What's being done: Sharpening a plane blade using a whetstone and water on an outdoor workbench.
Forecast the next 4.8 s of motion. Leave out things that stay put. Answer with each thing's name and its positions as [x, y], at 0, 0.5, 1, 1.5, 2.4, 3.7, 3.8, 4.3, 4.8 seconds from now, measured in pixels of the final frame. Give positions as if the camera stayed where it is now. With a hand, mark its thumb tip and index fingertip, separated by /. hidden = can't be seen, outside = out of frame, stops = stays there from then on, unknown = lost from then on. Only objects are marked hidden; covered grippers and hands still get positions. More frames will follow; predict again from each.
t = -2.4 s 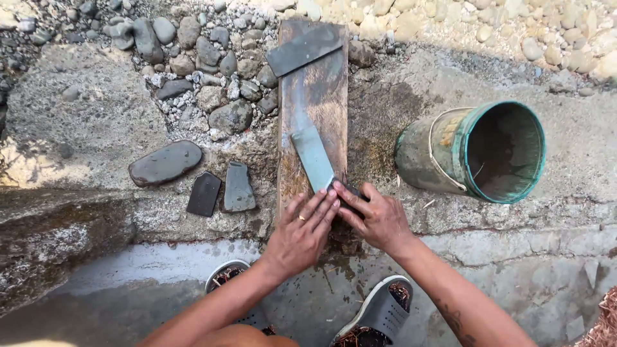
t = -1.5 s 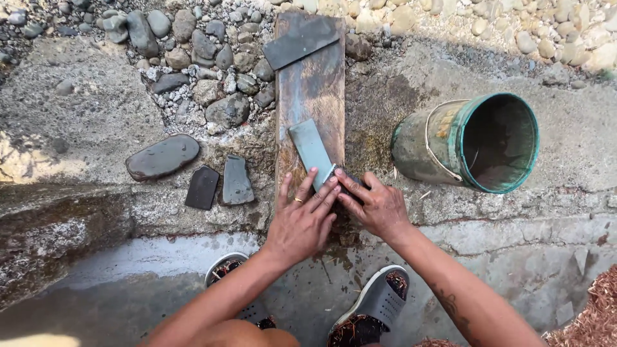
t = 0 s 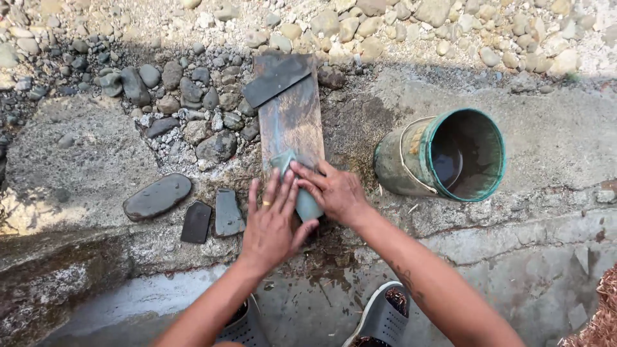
steel plane blade: [305, 173] [317, 211] [320, 212] [316, 187] [306, 184] [397, 204] [416, 203] [498, 176] [461, 185]
two-sided rectangular whetstone: [298, 186] [298, 186] [298, 186] [298, 186] [298, 186] [293, 212] [286, 214] [291, 211] [303, 205]
left hand: [318, 230]/[298, 186] [323, 252]/[302, 208] [326, 253]/[308, 207] [316, 229]/[307, 189] [301, 219]/[298, 189] [311, 249]/[303, 197] [302, 255]/[295, 206] [303, 247]/[296, 204] [317, 241]/[292, 195]
right hand: [303, 193]/[294, 174] [308, 213]/[300, 193] [312, 210]/[306, 189] [310, 196]/[303, 175] [303, 196]/[294, 177] [399, 202]/[386, 193] [415, 200]/[401, 191] [496, 166]/[491, 155] [427, 154]/[427, 150]

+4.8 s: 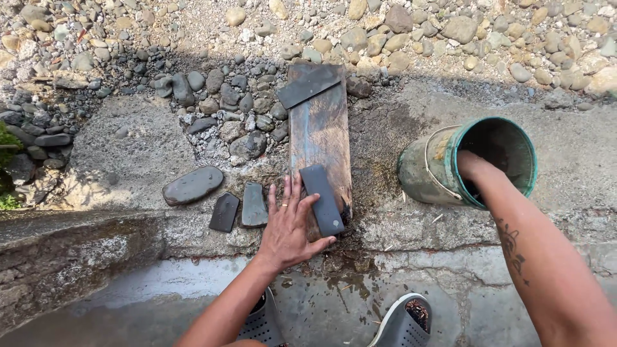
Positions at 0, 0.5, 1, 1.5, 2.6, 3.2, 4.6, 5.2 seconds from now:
steel plane blade: [481, 185] [439, 193] [353, 219] [344, 223] [346, 226] [336, 181] [337, 181] [341, 218]
left hand: [334, 238]/[312, 192] [340, 238]/[317, 181] [342, 242]/[306, 170] stops
right hand: [452, 164]/[453, 161] [421, 206]/[428, 157] [342, 232]/[342, 200] [335, 229]/[336, 205] [336, 227]/[339, 205] [330, 190]/[337, 172] [331, 191]/[338, 174] [333, 219]/[338, 197]

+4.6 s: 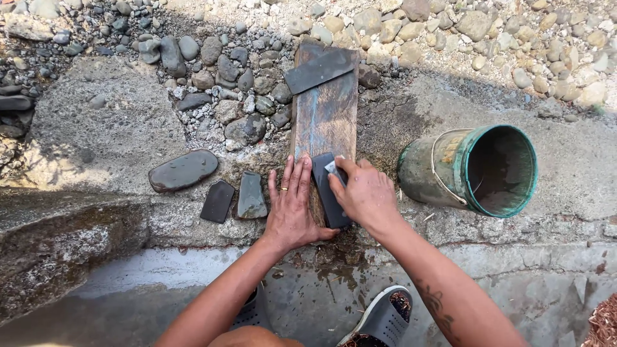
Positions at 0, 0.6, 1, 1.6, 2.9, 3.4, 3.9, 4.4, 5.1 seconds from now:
steel plane blade: [337, 174] [339, 213] [337, 208] [341, 192] [338, 226] [339, 206] [335, 213] [333, 226] [330, 206]
left hand: [336, 236]/[305, 162] [338, 233]/[307, 161] [340, 241]/[325, 191] [346, 235]/[328, 183] [328, 249]/[324, 212] [330, 240]/[325, 201] [332, 247]/[322, 207] [328, 254]/[317, 213] [328, 234]/[316, 192]
right hand: [332, 185]/[339, 167] [332, 214]/[337, 190] [329, 212]/[332, 187] [333, 203]/[338, 180] [331, 225]/[334, 201] [330, 215]/[334, 192] [330, 220]/[336, 196] [325, 225]/[328, 201] [321, 209]/[327, 184]

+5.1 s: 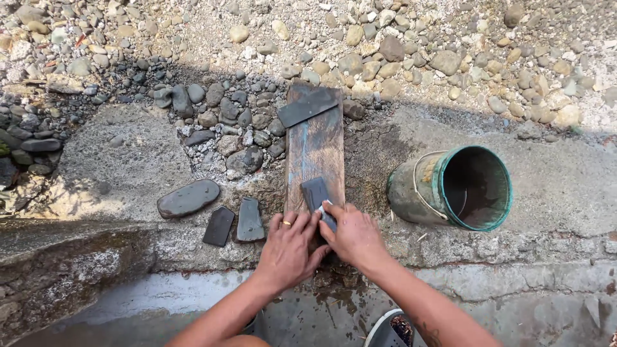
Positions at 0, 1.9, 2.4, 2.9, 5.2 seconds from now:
steel plane blade: [328, 217] hidden hidden hidden [325, 245]
left hand: [327, 243]/[313, 205] [400, 292]/[405, 282] [399, 265]/[401, 255] [336, 253]/[327, 250] [298, 246]/[303, 237]
right hand: [320, 220]/[325, 198] [405, 279]/[407, 262] unknown

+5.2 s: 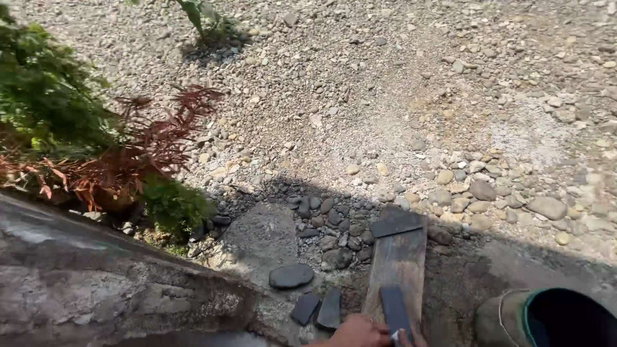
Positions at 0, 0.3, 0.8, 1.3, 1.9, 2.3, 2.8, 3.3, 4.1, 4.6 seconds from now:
steel plane blade: [401, 337] [399, 327] [369, 314] [377, 279] [376, 281] [375, 283] [373, 285] hidden hidden hidden
left hand: [374, 325]/[380, 318] [382, 325]/[391, 320] [348, 314]/[364, 304] [349, 299]/[367, 289] [346, 291]/[361, 282] [349, 301]/[361, 290] [354, 299]/[366, 289] [360, 300]/[371, 290] [362, 299]/[369, 290] [359, 310]/[367, 302]
right hand: [391, 340]/[398, 317] [395, 333]/[405, 312] [365, 317]/[378, 299] [369, 298]/[383, 283] [367, 315]/[373, 300] [369, 327]/[372, 308] [367, 309]/[376, 293] [376, 306]/[388, 289] [378, 300]/[390, 282] [374, 314]/[386, 295]

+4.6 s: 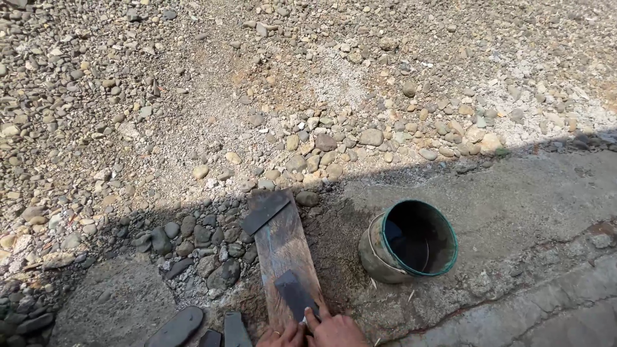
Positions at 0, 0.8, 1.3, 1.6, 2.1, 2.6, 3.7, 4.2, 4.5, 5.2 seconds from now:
steel plane blade: hidden [306, 310] [295, 274] [295, 277] [296, 284] [296, 291] [315, 317] [306, 289] [311, 294] [300, 262]
left hand: [289, 322]/[293, 307] [291, 317]/[294, 299] [289, 305]/[292, 290] [292, 315]/[297, 299] [285, 312]/[292, 295] [280, 291]/[271, 268] [310, 319]/[279, 294] [300, 290]/[262, 261] [305, 296]/[267, 262] [298, 270]/[262, 244]
right hand: [304, 322]/[305, 293] [302, 311]/[302, 284] [299, 299]/[302, 274] [303, 314]/[306, 287] [300, 311]/[304, 285] [294, 302]/[294, 275] [318, 311]/[320, 302] [305, 287]/[309, 281] [309, 291]/[312, 284] [303, 271]/[308, 265]

